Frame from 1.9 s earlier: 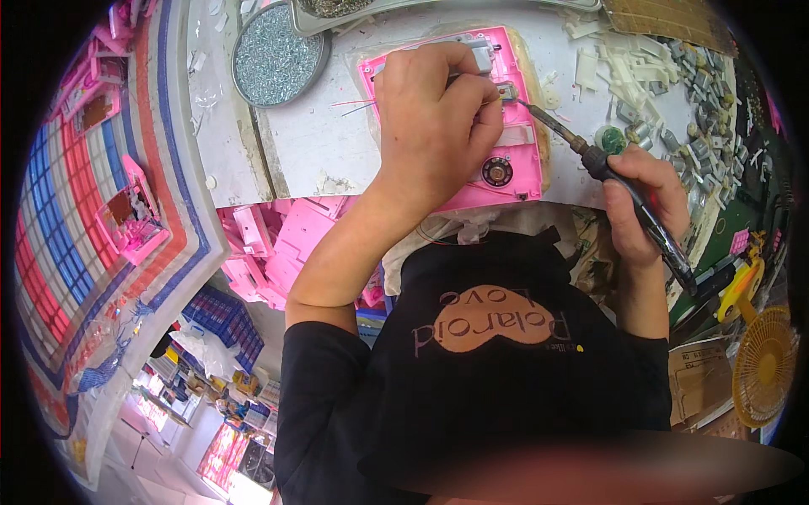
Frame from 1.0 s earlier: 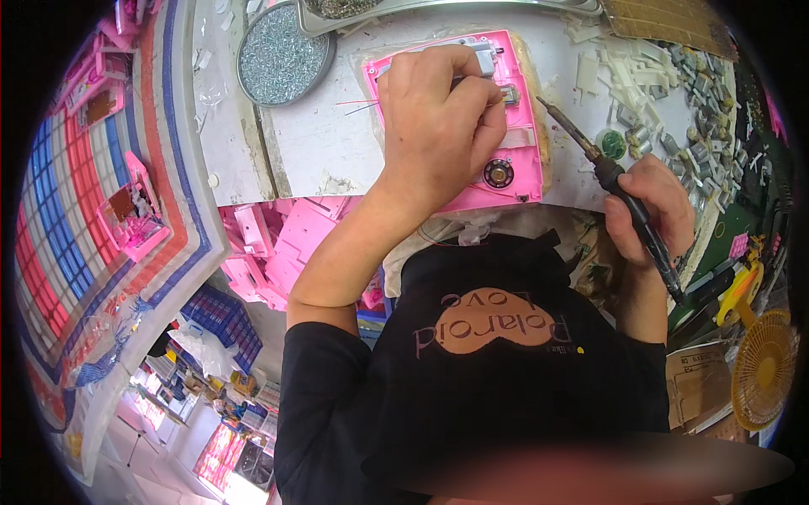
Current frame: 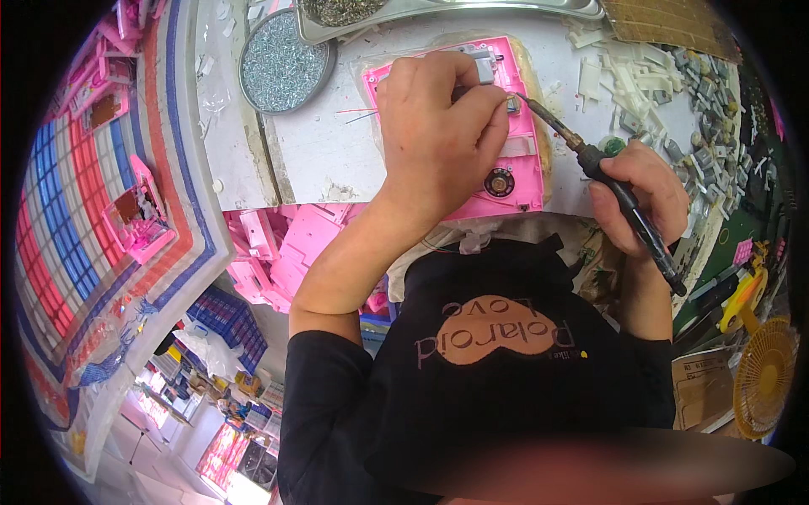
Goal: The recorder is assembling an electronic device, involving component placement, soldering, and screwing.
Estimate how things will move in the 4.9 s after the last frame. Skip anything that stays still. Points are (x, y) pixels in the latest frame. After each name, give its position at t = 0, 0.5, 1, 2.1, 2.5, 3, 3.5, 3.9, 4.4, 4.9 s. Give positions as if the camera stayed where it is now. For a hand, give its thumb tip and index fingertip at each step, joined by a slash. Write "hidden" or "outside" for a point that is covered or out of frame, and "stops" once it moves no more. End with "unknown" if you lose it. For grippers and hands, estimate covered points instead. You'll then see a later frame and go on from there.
black soldering iron: (609, 181) (602, 179) (618, 179) (638, 168) (572, 102) (519, 67) (511, 119) (587, 150) (558, 165) (563, 164)
thin red and blue wire pair: (362, 114) (362, 114) (362, 114) (393, 111) (445, 87) stops
left hand: (492, 107)/(497, 97) (491, 107)/(497, 97) (493, 108)/(497, 97) (392, 123)/(382, 98) (454, 92)/(446, 88) (455, 100)/(454, 98) (450, 107)/(442, 102) stops
right hand: (588, 183)/(606, 159) (584, 182)/(601, 158) (600, 179)/(619, 154) (623, 173)/(644, 148) (530, 131)/(535, 55) (468, 88)/(457, 6) (487, 130)/(472, 84) (557, 148)/(574, 104) (540, 163)/(538, 139) (543, 163)/(538, 145)

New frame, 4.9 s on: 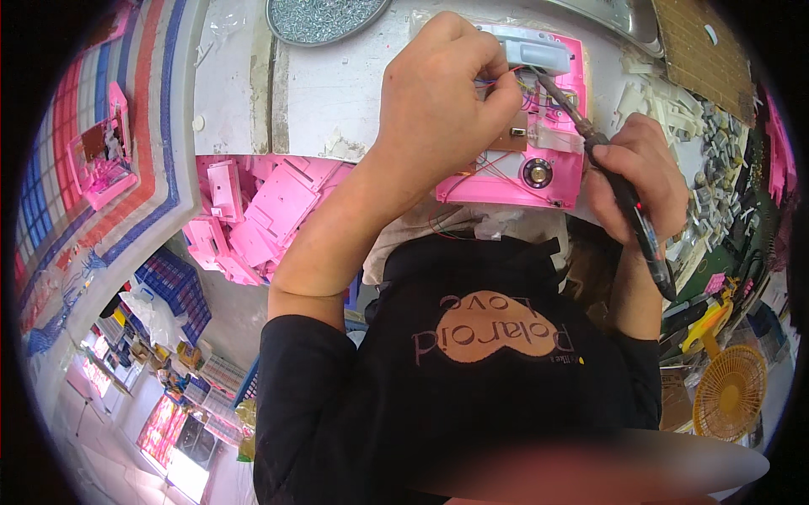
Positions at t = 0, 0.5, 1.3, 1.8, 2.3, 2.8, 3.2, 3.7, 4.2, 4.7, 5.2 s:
black soldering iron: (613, 170) (619, 167) (615, 154) (651, 185) (661, 186) (676, 202) (664, 167) (609, 114) (646, 165) (632, 232) (628, 225)
thin red and blue wire pair: (517, 68) (518, 70) (507, 75) (506, 74) (503, 73) (482, 65) stops
left hand: (506, 79)/(497, 78) (507, 80)/(495, 78) (508, 80)/(496, 79) (507, 79)/(495, 78) (506, 81)/(495, 74) (549, 130)/(559, 118) (546, 128)/(551, 118) (544, 124)/(539, 110) (534, 134)/(540, 125) (522, 152)/(536, 144) (522, 154)/(536, 146)
right hand: (588, 165)/(599, 146) (601, 163)/(607, 137) (596, 150)/(598, 123) (627, 180)/(647, 152) (643, 184)/(667, 157) (654, 193)/(677, 169) (630, 166)/(658, 133) (567, 116)/(595, 58) (610, 157)/(639, 122) (619, 235)/(620, 207) (612, 223)/(612, 200)

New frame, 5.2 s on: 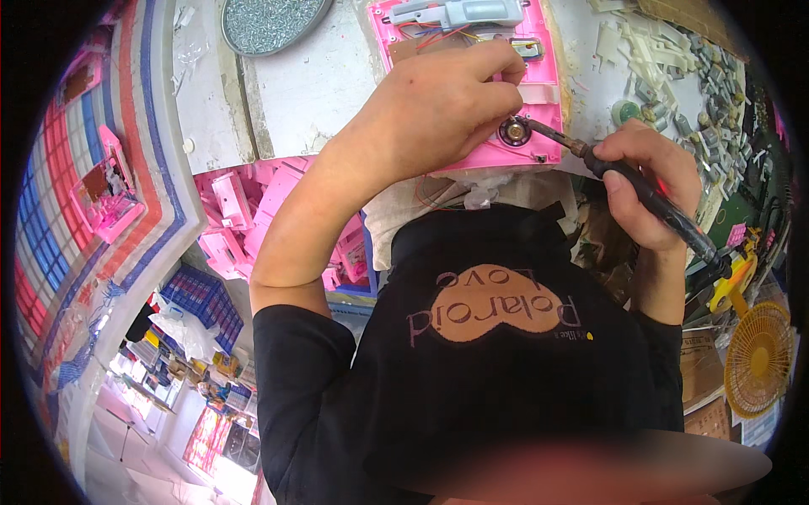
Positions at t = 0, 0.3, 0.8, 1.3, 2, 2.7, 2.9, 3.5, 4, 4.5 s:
black soldering iron: (626, 174) (636, 183) (667, 178) (655, 179) (647, 180) (624, 182) (624, 181) (652, 194) (693, 196) (724, 203)
left hand: (499, 115)/(510, 104) (506, 113)/(504, 107) (501, 109)/(515, 98) (498, 113)/(511, 104) (494, 115)/(504, 104) (495, 113)/(499, 107) (497, 114)/(499, 107) (500, 113)/(503, 109) (498, 137)/(524, 131) (493, 135)/(508, 101)
right hand: (609, 175)/(603, 149) (617, 178)/(615, 147) (656, 181)/(659, 143) (639, 182)/(643, 146) (632, 184)/(636, 151) (605, 180)/(603, 153) (603, 177)/(601, 152) (629, 186)/(629, 155) (687, 193)/(692, 159) (731, 211)/(737, 180)

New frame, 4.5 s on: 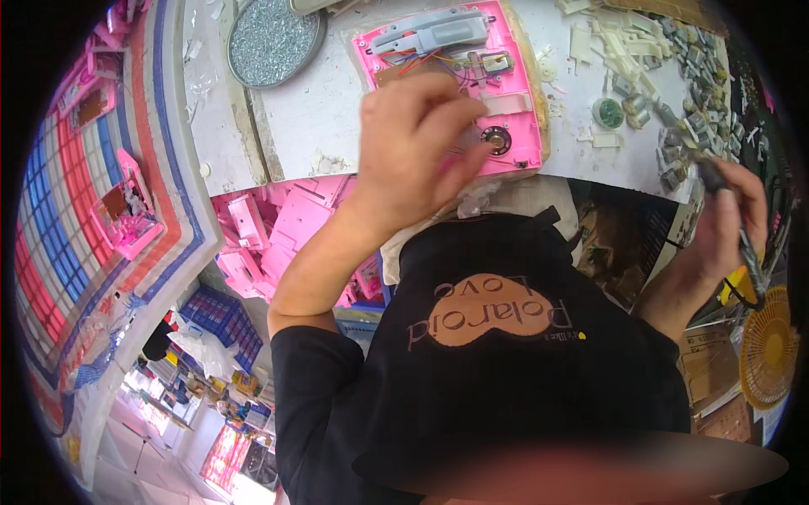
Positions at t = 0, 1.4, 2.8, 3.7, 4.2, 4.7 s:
black soldering iron: (714, 184) (613, 141) (610, 139) (785, 195) hidden hidden
left hand: (477, 148)/(483, 114) (476, 129)/(480, 119) (475, 128)/(477, 121) (465, 133)/(469, 123) (465, 134)/(479, 118) (457, 104)/(475, 81)
right hand: (723, 191)/(725, 159) (591, 139)/(577, 120) (590, 143)/(574, 118) unknown

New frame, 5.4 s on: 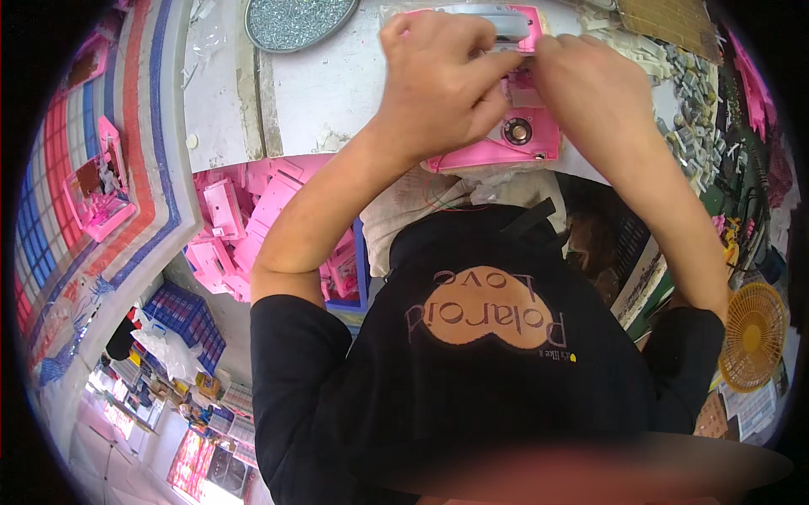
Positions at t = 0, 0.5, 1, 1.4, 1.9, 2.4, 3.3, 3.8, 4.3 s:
left hand: (488, 84)/(501, 72) (466, 95)/(480, 85) (491, 112)/(510, 99) (475, 126)/(505, 111) (503, 85)/(520, 64) (507, 63)/(512, 49) (509, 50)/(519, 31) (478, 88)/(486, 73) (523, 96)/(533, 80)
right hand: (544, 70)/(543, 56) (520, 105)/(507, 79) (562, 122)/(551, 102) (527, 137)/(535, 127) (536, 67)/(552, 69) (538, 64)/(549, 66) unknown

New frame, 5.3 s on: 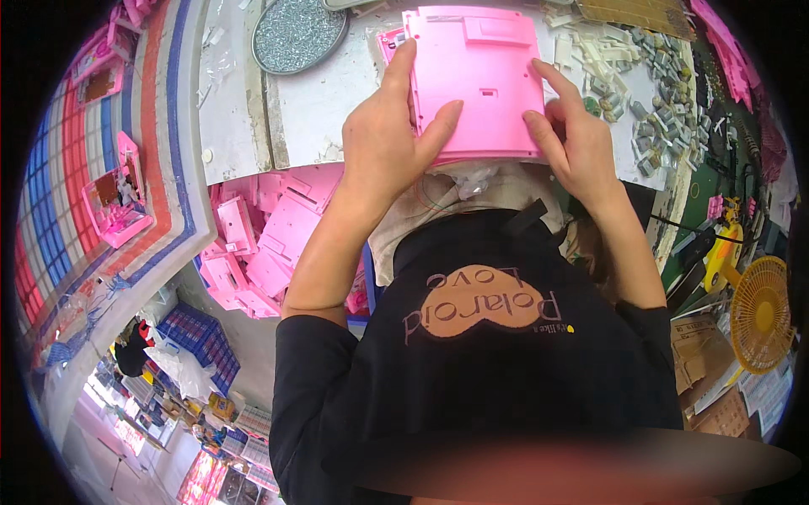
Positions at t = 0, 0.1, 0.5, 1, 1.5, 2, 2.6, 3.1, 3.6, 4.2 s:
pink plastic back cover: (475, 83) (466, 80) (453, 85) (457, 88) (460, 87) stops
left hand: (455, 111)/(401, 47) (450, 109)/(395, 48) (443, 123)/(386, 73) (430, 162)/(399, 83) (445, 177)/(413, 93) (297, 58)/(289, 60) (309, 36)/(301, 38) (409, 54)/(395, 56) (303, 47)/(293, 50) (395, 62)/(393, 56)
right hand: (525, 117)/(535, 64) (521, 107)/(518, 58) (509, 109)/(491, 68) (522, 109)/(495, 74) (478, 101)/(477, 93) (447, 64)/(449, 53) (315, 4)/outside (500, 17)/(497, 12) outside (307, 9)/(313, 4)

